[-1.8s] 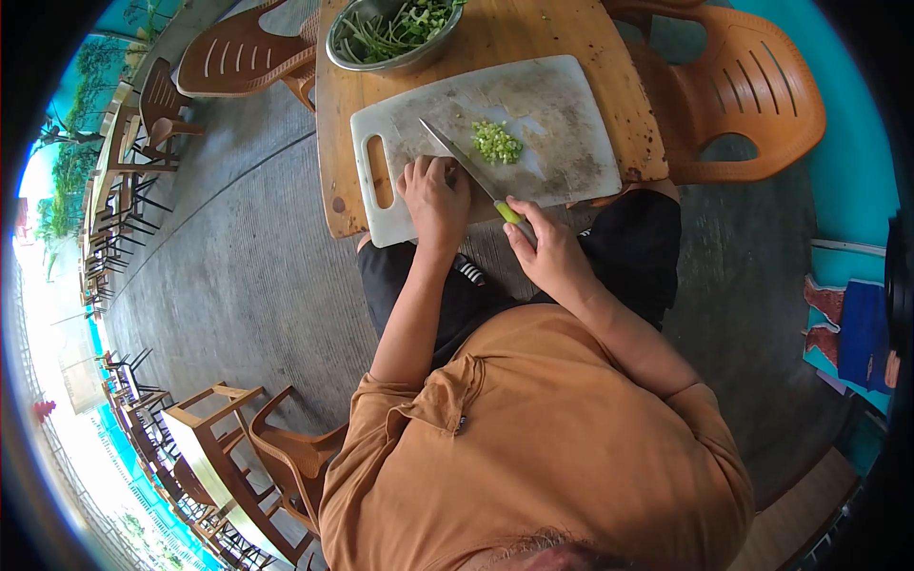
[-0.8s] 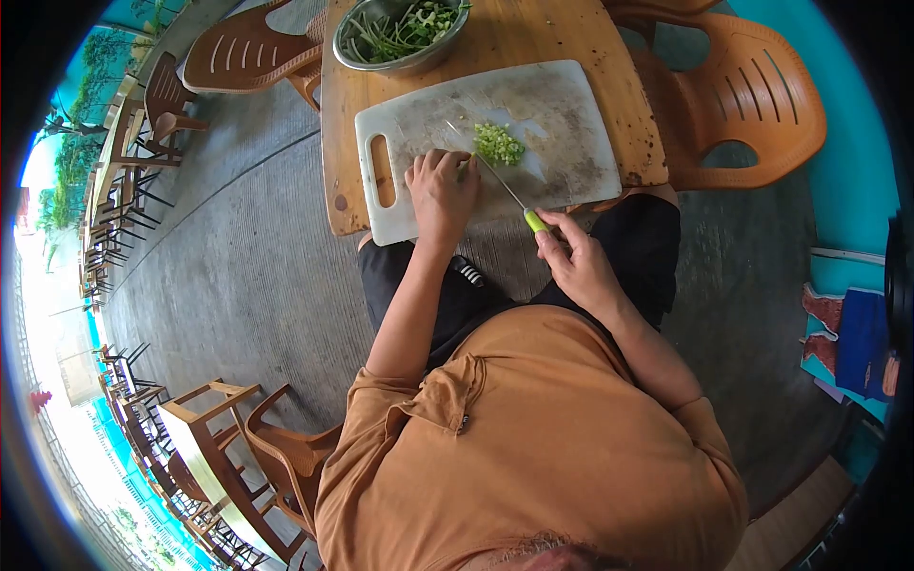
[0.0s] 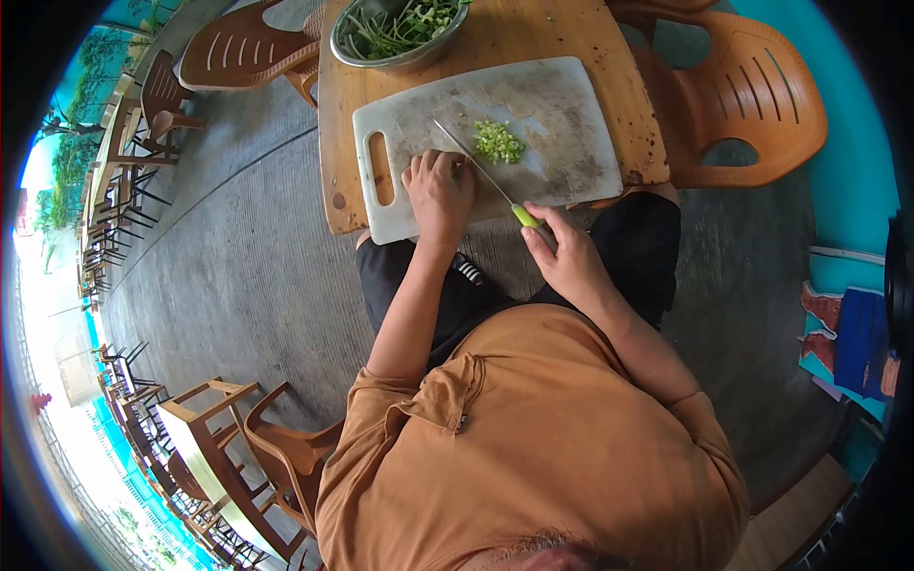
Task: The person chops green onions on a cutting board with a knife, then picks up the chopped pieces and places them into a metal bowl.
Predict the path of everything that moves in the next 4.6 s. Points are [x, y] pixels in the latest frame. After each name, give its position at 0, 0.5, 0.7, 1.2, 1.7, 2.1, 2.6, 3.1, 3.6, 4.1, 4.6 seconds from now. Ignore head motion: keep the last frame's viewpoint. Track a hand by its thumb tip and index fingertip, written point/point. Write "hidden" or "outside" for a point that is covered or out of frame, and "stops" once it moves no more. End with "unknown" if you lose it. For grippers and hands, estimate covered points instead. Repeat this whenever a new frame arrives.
knife with green and grey handle: [498, 188] [513, 190] [513, 193] [492, 180] [512, 189] [501, 194] [505, 184] [497, 187] [504, 183] [504, 187] [482, 173]
right hand: [525, 228]/[529, 204] [543, 236]/[542, 218] [542, 236]/[544, 217] [518, 220]/[523, 198] [542, 230]/[542, 212] [528, 234]/[532, 211] [533, 226]/[534, 206] [525, 228]/[528, 204] [529, 221]/[532, 198] [531, 227]/[532, 207] [506, 211]/[510, 189]

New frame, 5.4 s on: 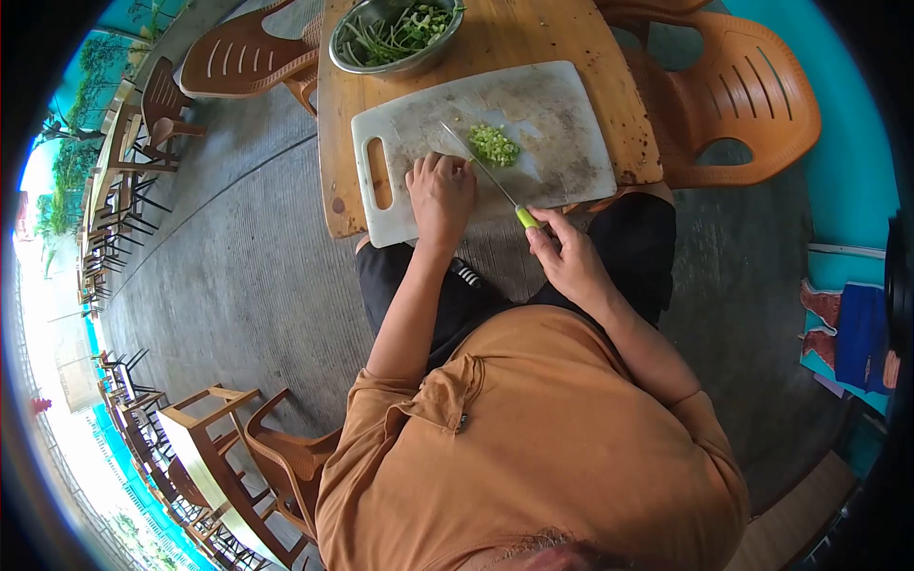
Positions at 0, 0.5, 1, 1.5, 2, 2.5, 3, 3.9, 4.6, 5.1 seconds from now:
knife with green and grey handle: [501, 188] [479, 176] [495, 179] [497, 185] [478, 176] [503, 182] [502, 194] [501, 185] [538, 170] [529, 165]
left hand: [467, 164]/[461, 162] [464, 164]/[458, 161] [467, 161]/[460, 158] [468, 160]/[461, 157] [464, 165]/[460, 159] [466, 160]/[461, 154] [466, 162]/[460, 158] [462, 158]/[456, 157] [469, 147]/[465, 140] [506, 156]/[486, 144]
right hand: [529, 229]/[530, 210] [503, 211]/[507, 189] [521, 215]/[521, 199] [524, 227]/[524, 208] [501, 213]/[506, 192] [531, 226]/[528, 212] [531, 235]/[532, 217] [529, 226]/[529, 206] [569, 194]/[551, 189] [563, 184]/[544, 186]

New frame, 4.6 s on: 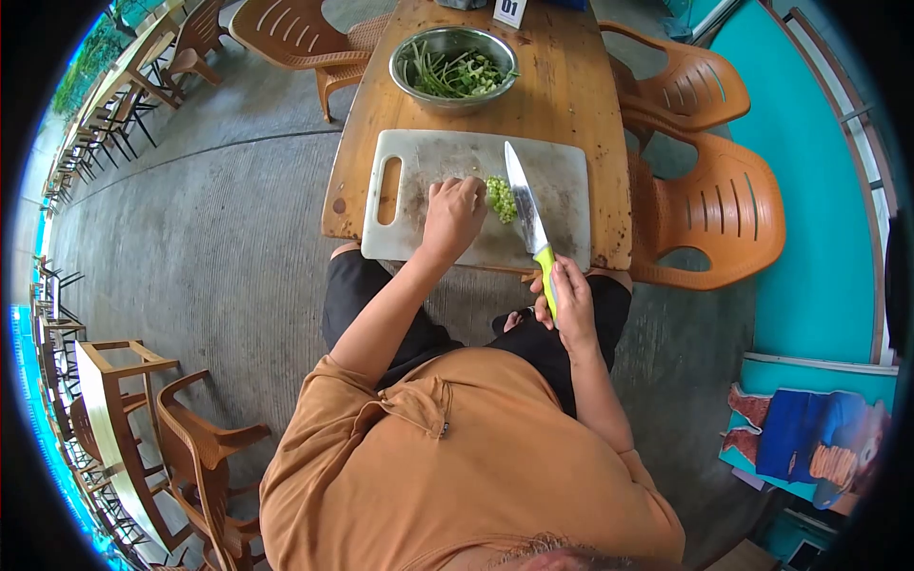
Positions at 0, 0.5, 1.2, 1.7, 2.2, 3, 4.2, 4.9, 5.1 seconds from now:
knife with green and grey handle: [536, 234] [529, 228] [552, 201] [556, 190] [557, 184] [559, 186] stops
long green onion stalk: hidden hidden hidden [423, 56] [426, 61] [422, 46] [426, 174] [459, 205] [466, 212]
left hand: [482, 196]/[481, 189] [513, 214]/[500, 199] [479, 180]/[481, 173] [422, 75]/[419, 75] [417, 45]/[421, 40] [401, 23]/[400, 13] [441, 158]/[447, 148] [466, 208]/[460, 206] [467, 208]/[460, 206]
right hand: [556, 260]/[540, 253] [554, 251]/[535, 248] [562, 243]/[571, 222] [562, 232]/[573, 209] stops

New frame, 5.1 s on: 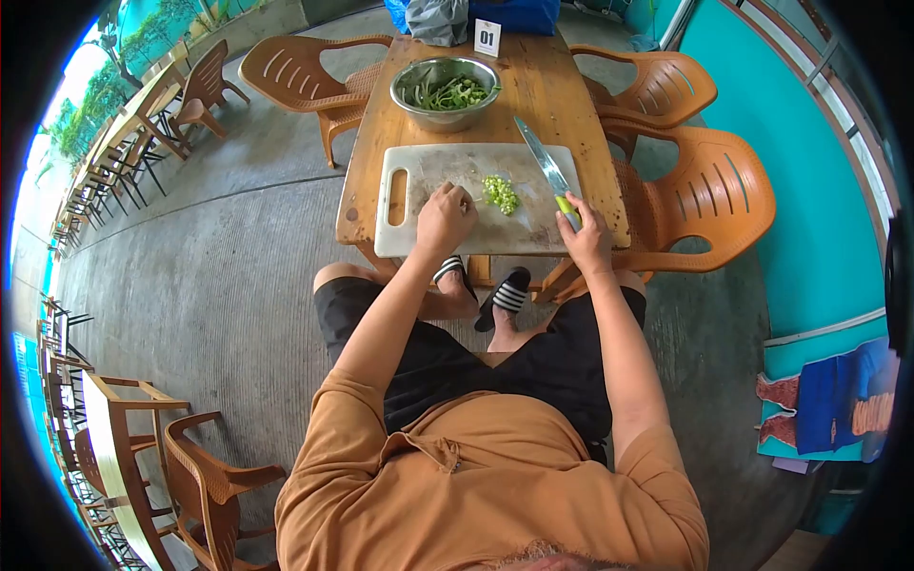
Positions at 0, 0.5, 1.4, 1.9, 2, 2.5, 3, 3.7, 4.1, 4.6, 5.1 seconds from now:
knife with green and grey handle: [553, 177] [557, 176] [503, 226] [502, 225] [501, 226] [505, 217] [503, 226] [508, 223] [506, 228] [499, 217] [509, 224]
long green onion stalk: [470, 203] [443, 260] [447, 258] [448, 256] [448, 256] [447, 256] [447, 260] [457, 260] [456, 264] [474, 199] [486, 197]
right hand: [560, 209]/[568, 190] [562, 209]/[570, 191] [518, 264]/[520, 236] [514, 263]/[518, 233] [514, 261]/[517, 232] [517, 253]/[520, 228] [516, 263]/[519, 236] [519, 257]/[521, 233] [519, 263]/[522, 239] [510, 251]/[513, 227] [522, 258]/[524, 234]

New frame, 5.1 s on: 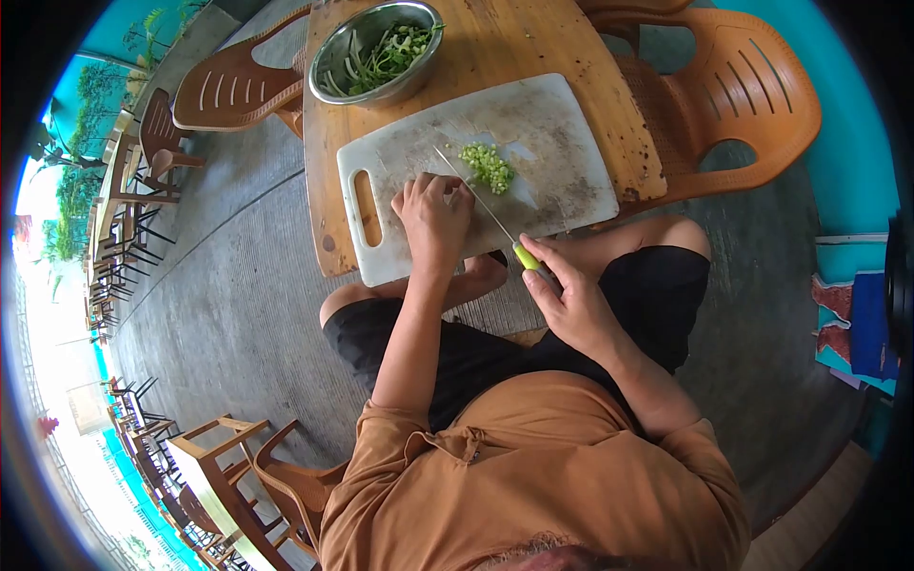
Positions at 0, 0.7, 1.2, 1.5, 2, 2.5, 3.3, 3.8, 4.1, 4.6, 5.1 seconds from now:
knife with green and grey handle: [501, 227] [496, 213] [504, 227] [502, 221] [499, 220] [496, 210] [489, 209] [502, 219] [501, 220] [494, 209] [502, 226]
right hand: [528, 272]/[525, 234] [519, 259]/[519, 222] [529, 272]/[528, 235] [525, 261]/[524, 227] [523, 264]/[522, 228] [517, 254]/[516, 220] [511, 249]/[509, 215] [528, 264]/[526, 230] [527, 267]/[525, 231] [514, 249]/[514, 215] [528, 270]/[530, 234]

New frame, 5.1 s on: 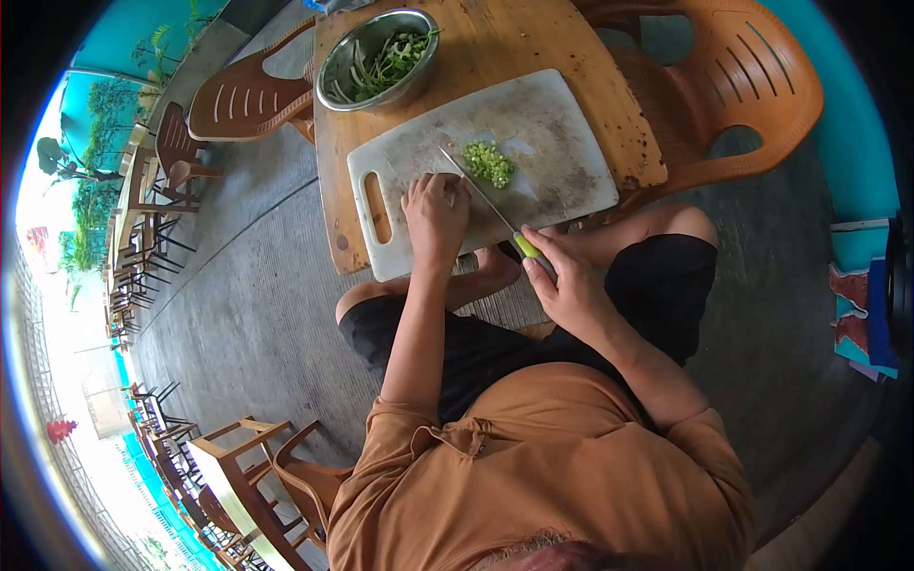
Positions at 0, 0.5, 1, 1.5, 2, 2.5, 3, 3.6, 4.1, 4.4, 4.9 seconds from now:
knife with green and grey handle: [501, 217] [502, 216] [491, 200] [502, 205] [498, 208] [490, 207] [500, 213] [488, 202] [494, 212] [497, 205] [493, 214]
right hand: [528, 259]/[529, 224] [532, 259]/[528, 226] [511, 238]/[511, 207] [527, 245]/[525, 211] [523, 247]/[521, 214] [515, 246]/[515, 212] [527, 255]/[526, 223] [511, 239]/[512, 209] [518, 251]/[518, 216] [520, 246]/[521, 213] [521, 255]/[520, 223]

